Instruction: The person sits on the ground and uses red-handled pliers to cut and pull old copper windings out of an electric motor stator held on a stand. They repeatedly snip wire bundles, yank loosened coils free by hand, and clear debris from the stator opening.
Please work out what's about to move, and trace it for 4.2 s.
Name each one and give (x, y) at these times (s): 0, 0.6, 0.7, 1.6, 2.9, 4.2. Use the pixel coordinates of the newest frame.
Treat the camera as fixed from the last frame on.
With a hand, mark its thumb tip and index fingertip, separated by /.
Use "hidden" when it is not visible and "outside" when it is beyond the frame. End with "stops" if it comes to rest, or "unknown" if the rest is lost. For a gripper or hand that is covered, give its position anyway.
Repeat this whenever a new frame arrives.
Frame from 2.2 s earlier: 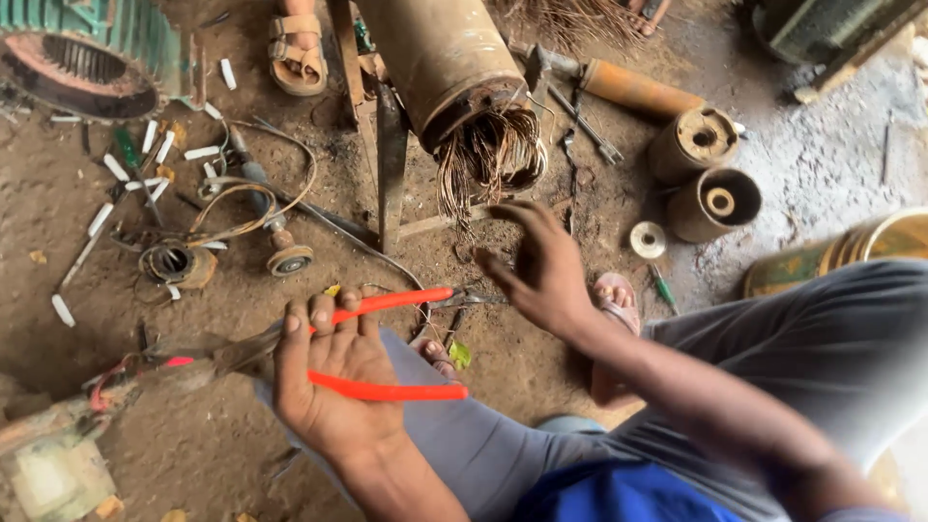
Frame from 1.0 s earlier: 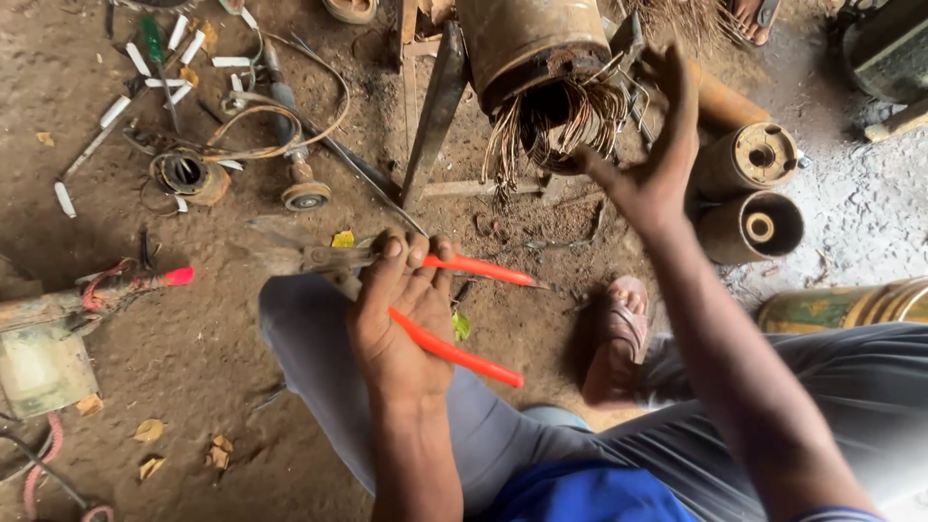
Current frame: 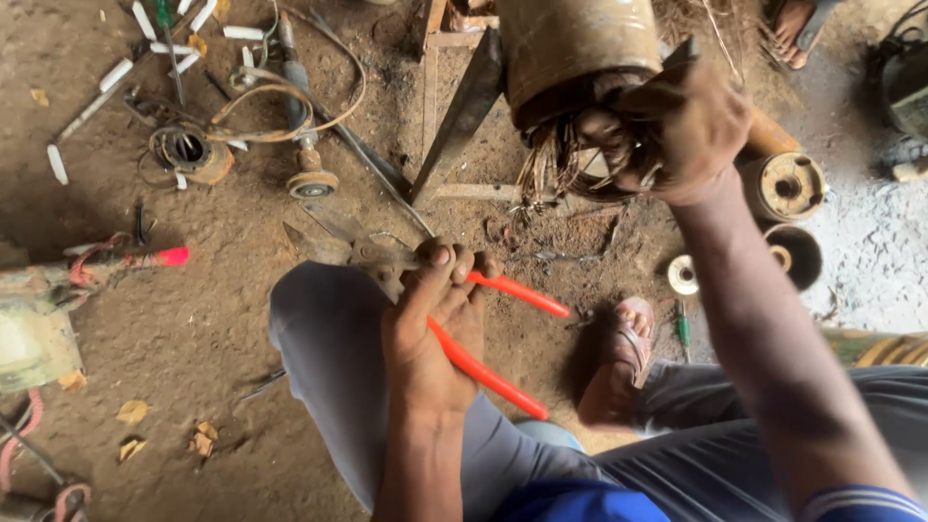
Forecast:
red-handled metal snips: (425, 290) (430, 287) (428, 284) (390, 300) (408, 302) (415, 291)
bundle of copper windings: (594, 149) (609, 162) (606, 156) (586, 157) (591, 165) (600, 153)
left hand: (439, 258)/(443, 258) (447, 253)/(453, 255) (435, 251)/(441, 253) (403, 262)/(407, 264) (408, 272)/(422, 272) (427, 265)/(431, 262)
right hand: (603, 148)/(637, 90) (573, 186)/(675, 132) (581, 180)/(669, 128) (543, 199)/(558, 175) (593, 209)/(624, 127) (610, 218)/(731, 97)

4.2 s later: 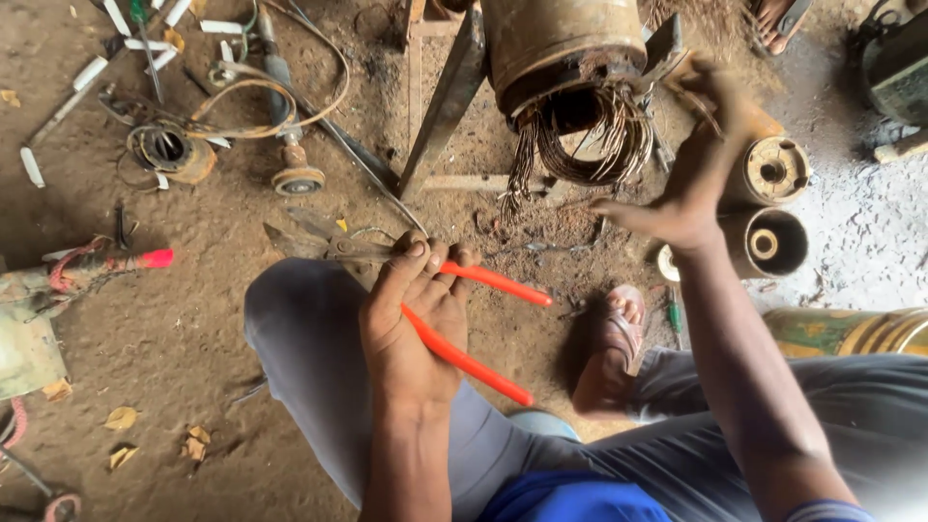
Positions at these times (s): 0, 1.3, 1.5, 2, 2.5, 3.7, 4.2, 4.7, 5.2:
red-handled metal snips: (402, 277) (628, 327) (649, 322) (713, 250) (693, 255) (632, 276) (605, 275) (611, 265) (614, 260)
bundle of copper windings: (584, 139) (584, 139) (584, 139) (570, 134) (558, 129) (536, 142) (517, 139) (529, 140) (525, 134)
left hand: (413, 250)/(418, 248) (689, 346)/(649, 304) (663, 305)/(659, 298) (601, 193)/(583, 170) (576, 181)/(564, 175) (557, 194)/(546, 183) (544, 196)/(524, 175) (568, 182)/(548, 153) (549, 189)/(530, 184)
right hand: (596, 198)/(712, 70) (623, 403)/(617, 348) (647, 390)/(637, 363) (707, 301)/(676, 248) (689, 302)/(651, 252) (640, 313)/(631, 302) (607, 306)/(600, 294) (615, 292)/(605, 280) (620, 286)/(616, 279)

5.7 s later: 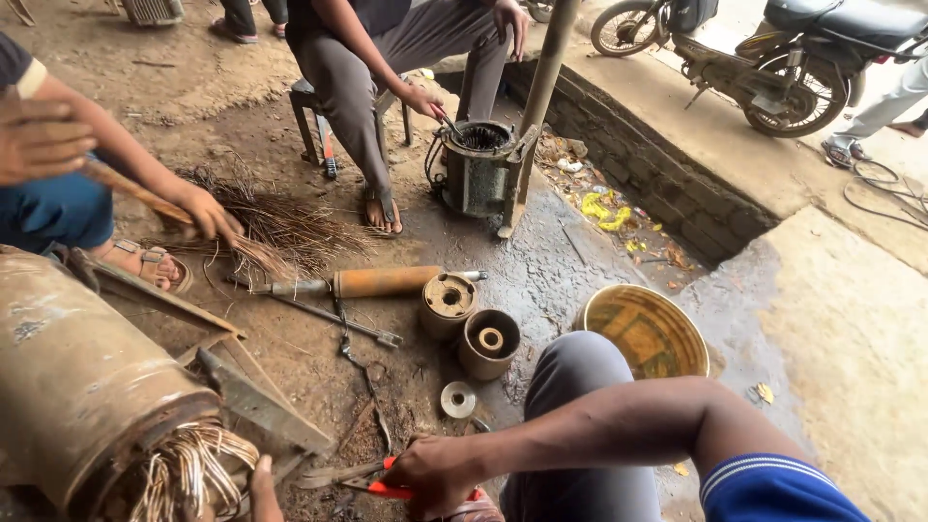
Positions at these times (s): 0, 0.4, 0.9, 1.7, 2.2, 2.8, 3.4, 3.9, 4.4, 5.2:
red-handled metal snips: (389, 480) (394, 472) (406, 469) (415, 404) (407, 466) (350, 462) (360, 447) (368, 465) (365, 463) (350, 461)
bundle of copper windings: (196, 471) (208, 469) (221, 446) (226, 429) (183, 482) stops
left hand: (260, 459)/(217, 464) (269, 458)/(214, 468) (312, 433)/(230, 461) (302, 437)/(282, 441) (284, 519)/(218, 519) (367, 444)/(379, 425) (355, 431)/(348, 398) (394, 452)/(389, 409) (372, 438)/(384, 427) (383, 432)/(379, 431)
right hand: (413, 517)/(413, 499) (423, 506)/(414, 488) (437, 492)/(419, 475) (456, 431)/(408, 412) (467, 504)/(407, 480) (396, 521)/(372, 513) (438, 494)/(376, 477) outside/(374, 483) outside/(383, 487) (426, 509)/(402, 463)

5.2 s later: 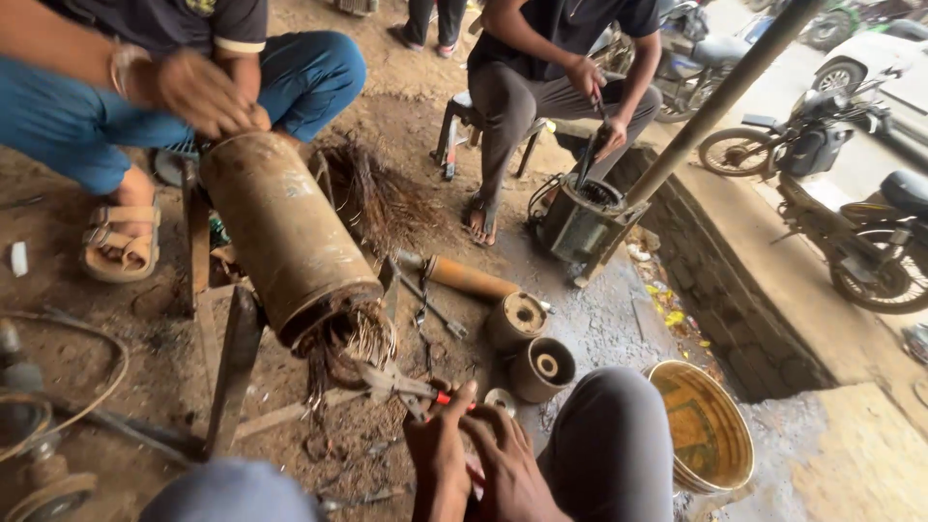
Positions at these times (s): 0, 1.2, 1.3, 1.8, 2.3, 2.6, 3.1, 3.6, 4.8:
red-handled metal snips: (428, 402) (431, 397) (434, 401) (430, 392) (421, 393) (418, 399) (334, 464) outside (243, 496)
left hand: (466, 389)/(457, 389) (469, 371)/(447, 373) (477, 374)/(465, 404) (473, 367)/(460, 374) (456, 361)/(437, 376) (455, 366)/(442, 396) (382, 435)/(362, 431) (237, 497)/(230, 479) (250, 473)/(262, 451)
right hand: (474, 470)/(468, 423) (460, 479)/(475, 390) (464, 477)/(475, 395) (479, 466)/(482, 386) (461, 453)/(467, 378) (460, 458)/(466, 407) (449, 453)/(425, 361) (366, 428)/(365, 389) (414, 399)/(372, 378)

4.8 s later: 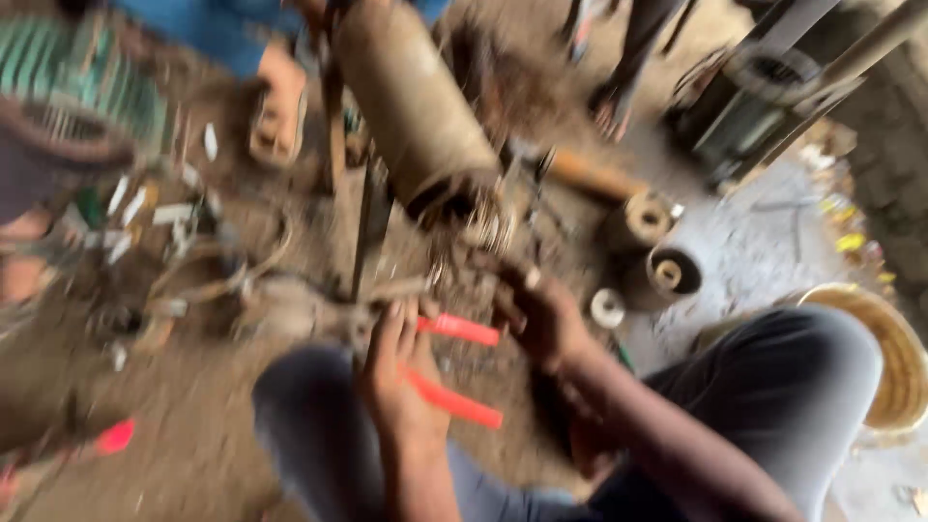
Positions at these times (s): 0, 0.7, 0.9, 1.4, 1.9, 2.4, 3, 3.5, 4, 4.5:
red-handled metal snips: (380, 341) (395, 316) (391, 318) (400, 321) (383, 333) (369, 335) (550, 327) (582, 323) (549, 304) (553, 302)
left hand: (385, 324)/(393, 309) (406, 281)/(411, 282) (407, 290)/(407, 291) (409, 298)/(420, 297) (384, 304)/(399, 304) (380, 307)/(387, 304) (573, 325)/(568, 325) (610, 316)/(610, 306) (573, 291)/(570, 279) (586, 284)/(570, 266)
right hand: (525, 284)/(486, 262) (508, 261)/(494, 248) (519, 239)/(527, 232) (485, 266)/(500, 272) (501, 234)/(502, 248) (473, 248)/(481, 274) (584, 380)/(597, 323) (599, 408)/(615, 322) (580, 383)/(565, 326) (596, 371)/(574, 312)

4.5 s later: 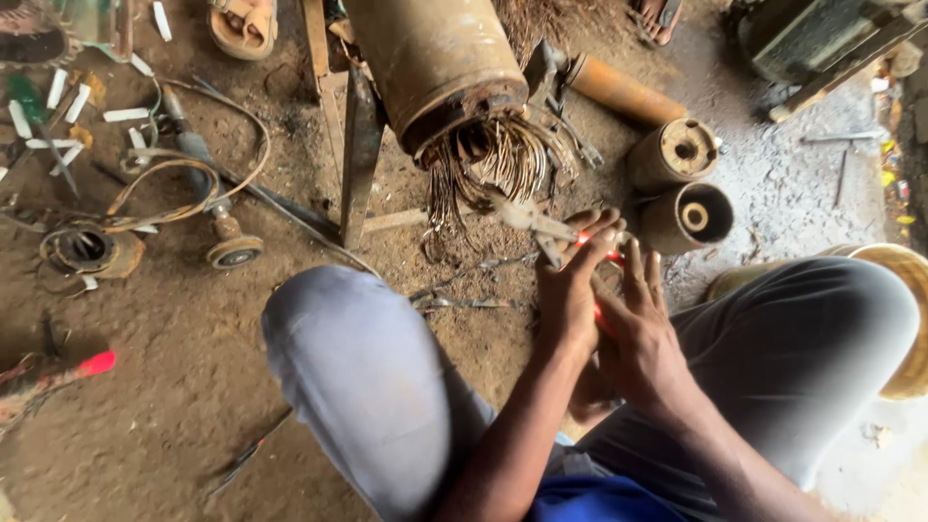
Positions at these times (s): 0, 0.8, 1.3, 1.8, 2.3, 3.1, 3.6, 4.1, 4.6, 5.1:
red-handled metal snips: (570, 252) (573, 245) (565, 229) (575, 232) (560, 217) (426, 349) (397, 322) (412, 300) (428, 319) (397, 319)
left hand: (613, 236)/(594, 211) (614, 219)/(602, 207) (601, 208)/(598, 207) (610, 187)/(604, 199) (595, 175)/(587, 193) (508, 330)/(485, 314) (468, 292)/(441, 290) (472, 262)/(448, 262) (487, 283)/(461, 277) (449, 281)/(430, 274)
right hand: (609, 330)/(592, 266) (607, 319)/(624, 253) (597, 301)/(625, 222) (601, 290)/(633, 226) (599, 271)/(610, 225) (462, 288)/(466, 260) (497, 220)/(506, 212) (529, 209)/(540, 181) (521, 175)/(530, 187) (505, 167)/(515, 199)

